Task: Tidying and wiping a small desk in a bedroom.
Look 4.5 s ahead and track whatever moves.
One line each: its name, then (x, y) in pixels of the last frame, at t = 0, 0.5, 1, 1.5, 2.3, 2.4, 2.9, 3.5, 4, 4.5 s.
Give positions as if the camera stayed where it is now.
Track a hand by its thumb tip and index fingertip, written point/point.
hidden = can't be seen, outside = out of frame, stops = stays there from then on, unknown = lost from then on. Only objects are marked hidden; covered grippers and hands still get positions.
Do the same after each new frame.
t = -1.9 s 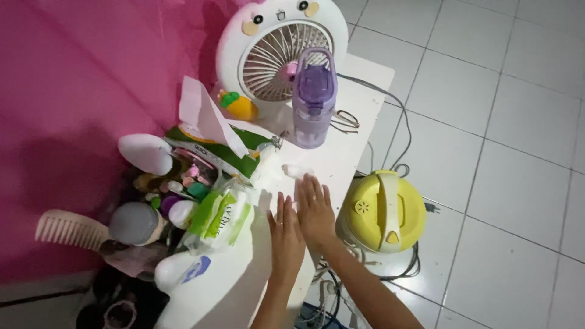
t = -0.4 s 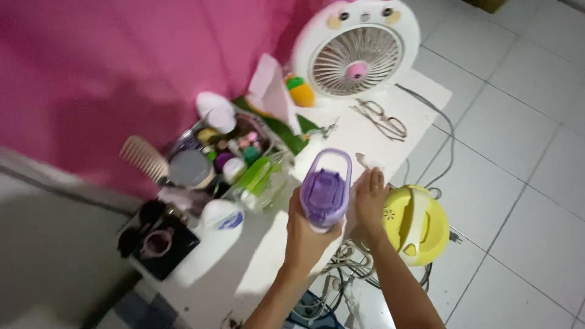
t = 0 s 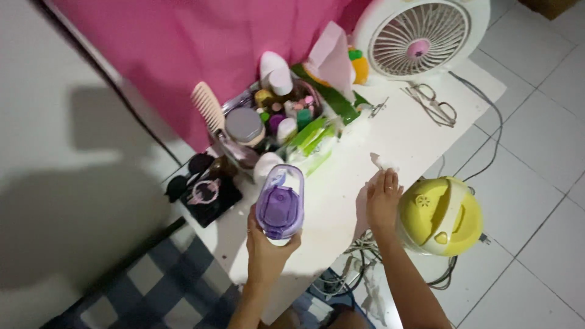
purple water bottle: (280, 207) (241, 197) (242, 193) stops
white wiping tissue: (381, 164) (373, 171) (346, 184) (330, 192) (398, 126) (415, 123) (419, 125) (419, 125) (415, 128) (412, 140)
small metal nail clipper: (378, 108) (378, 108) (378, 108) (378, 108) (378, 108) (378, 108) (374, 107) (370, 107) (326, 162) (261, 243)
left hand: (299, 233)/(260, 201) (264, 220)/(218, 197) (263, 213)/(216, 192) (261, 232)/(205, 215) (365, 156)/(370, 145) (372, 139)/(374, 130) (379, 122)/(379, 116) (372, 122)/(366, 120) (397, 129)/(393, 124) (284, 260)/(280, 256)
right hand: (372, 185)/(384, 170) (361, 195)/(374, 180) (353, 206)/(353, 190) (326, 220)/(328, 205) (387, 155)/(398, 137) (400, 150)/(414, 133) (403, 149)/(417, 135) (404, 149)/(416, 135) (400, 152)/(413, 137) (396, 164)/(410, 149)

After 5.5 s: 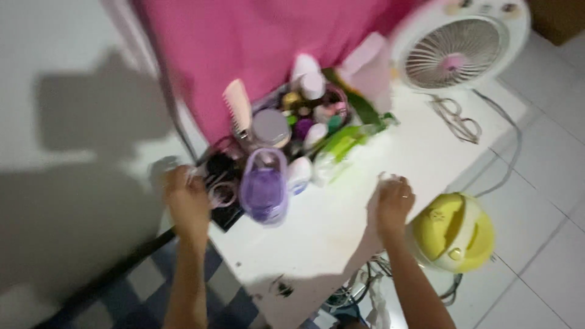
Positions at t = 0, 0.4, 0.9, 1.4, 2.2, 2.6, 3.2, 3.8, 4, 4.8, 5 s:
white wiping tissue: (388, 178) (391, 180) hidden hidden hidden hidden hidden (349, 208) (340, 213) hidden hidden
thin-framed eyeglasses: (455, 119) (455, 119) (455, 119) (455, 119) (434, 138) (420, 141) (410, 155) (307, 205) (295, 212) (305, 211) (302, 216)
left hand: (197, 178)/(192, 171) (383, 182)/(384, 174) (408, 171)/(409, 164) (421, 158)/(431, 145) (418, 156)/(421, 146) (416, 156)/(417, 146) (402, 173)/(409, 160) (325, 217)/(322, 211) (309, 222)/(305, 216) (325, 222)/(320, 210) (349, 216)/(343, 204)
right hand: (387, 189)/(398, 180) (389, 190)/(398, 176) (404, 181)/(416, 169) (413, 172)/(425, 163) (418, 170)/(429, 163) (414, 173)/(428, 163) (402, 185)/(410, 170) (350, 224)/(354, 214) (346, 222)/(349, 215) (326, 235)/(332, 214) (325, 241)/(336, 214)

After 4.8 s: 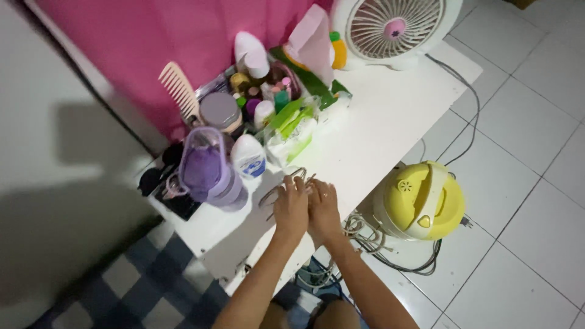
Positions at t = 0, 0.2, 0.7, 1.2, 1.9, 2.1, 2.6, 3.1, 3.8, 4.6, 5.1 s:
white wiping tissue: hidden hidden hidden hidden (402, 87) (418, 87) (442, 95) (385, 98) (413, 97) (370, 131) (385, 132)
left hand: (300, 194)/(294, 182) (321, 184)/(314, 173) (351, 152)/(351, 136) (345, 151)/(347, 137) (346, 150)/(349, 138) (359, 140)/(361, 126) (374, 135)/(379, 115) (366, 137)/(371, 116) (369, 134)/(375, 116) (328, 168)/(339, 149) (350, 156)/(359, 149)
right hand: (303, 206)/(306, 185) (302, 213)/(311, 185) (344, 157)/(350, 130) (346, 115)/(341, 92) (400, 101)/(411, 83) (413, 99)/(427, 84) (442, 105)/(451, 93) (393, 113)/(393, 96) (415, 109)/(415, 99) (376, 142)/(377, 131) (387, 145)/(389, 131)

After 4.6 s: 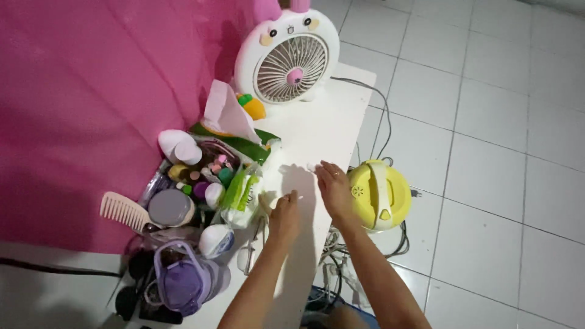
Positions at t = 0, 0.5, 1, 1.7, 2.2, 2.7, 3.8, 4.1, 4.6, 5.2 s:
white wiping tissue: (313, 167) (325, 166) (362, 121) (357, 82) (345, 77) (337, 72) (323, 115) (320, 120) (315, 125) (310, 130)
white bunny desk fan: (289, 62) (289, 62) (289, 62) (293, 92) (291, 97) (316, 150) (406, 122) stops
green tissue pack: (238, 141) (238, 141) (238, 141) (238, 141) (238, 141) (238, 141) (238, 141) (238, 141) (269, 147) (249, 160)
left hand: (291, 209)/(294, 189) (306, 191)/(311, 182) (332, 136)/(331, 130) (307, 74)/(304, 45) (305, 86)/(306, 64) (339, 132)/(338, 124) (339, 159)/(321, 143) (320, 173)/(311, 164) (296, 161)/(287, 153) (278, 168)/(268, 158)
right hand: (322, 175)/(319, 165) (331, 175)/(328, 164) (371, 130)/(366, 120) (369, 93)/(360, 81) (353, 84)/(348, 74) (347, 81)/(342, 72) (332, 120)/(329, 114) (330, 123)/(328, 120) (321, 129)/(319, 124) (316, 135)/(314, 131)

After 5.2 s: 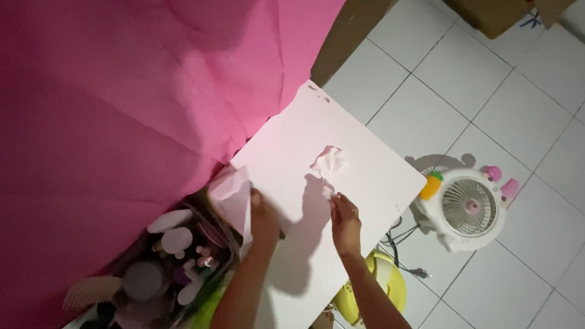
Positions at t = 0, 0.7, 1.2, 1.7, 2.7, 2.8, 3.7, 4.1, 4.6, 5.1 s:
white wiping tissue: (329, 194) (309, 172) hidden hidden (267, 171) (259, 184) (281, 197) (319, 180) (424, 167) (323, 199)
green tissue pack: (239, 212) (226, 224) (211, 227) (218, 215) (228, 213) (231, 207) (236, 214) (239, 213) (242, 215) (263, 211)
crumpled white tissue: (329, 162) (305, 169) hidden hidden hidden hidden hidden hidden hidden hidden
left hand: (277, 214)/(268, 197) (266, 220)/(258, 205) (250, 216)/(241, 204) (249, 231)/(241, 225) (246, 205)/(237, 198) (246, 205)/(238, 196) (250, 201)/(241, 193) (247, 204)/(240, 190) (272, 211)/(266, 188) (308, 209)/(308, 186)
right hand: (333, 205)/(333, 197) (309, 183)/(308, 169) (257, 226)/(244, 205) (254, 148)/(254, 136) (277, 192)/(274, 178) (257, 204)/(255, 186) (299, 206)/(287, 194) (319, 194)/(320, 176) (419, 170)/(411, 171) (324, 216)/(325, 198)

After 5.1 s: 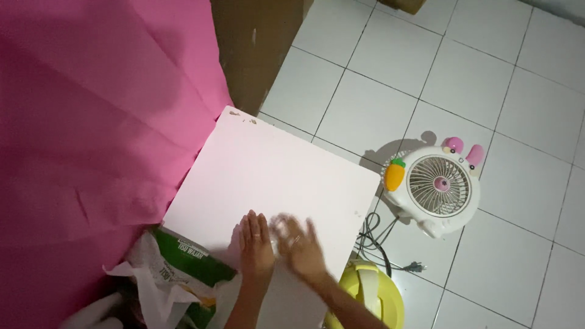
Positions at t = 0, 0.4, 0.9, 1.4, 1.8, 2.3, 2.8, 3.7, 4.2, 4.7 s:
white wiping tissue: (279, 224) (355, 163) (358, 163) (361, 163) (333, 183) (333, 224) (421, 270) outside outside hidden
left hand: (267, 240)/(259, 214) (259, 237)/(259, 214) (264, 242)/(255, 214) (253, 242)/(257, 213) (255, 247)/(261, 216) (314, 250)/(312, 215) (429, 299)/(390, 243) outside outside (563, 267)/outside
right hand: (286, 243)/(280, 222) (353, 171)/(358, 154) (276, 265)/(281, 249) (358, 175)/(363, 157) (332, 198)/(336, 178) (334, 240)/(334, 214) (438, 320)/(433, 255) outside outside outside

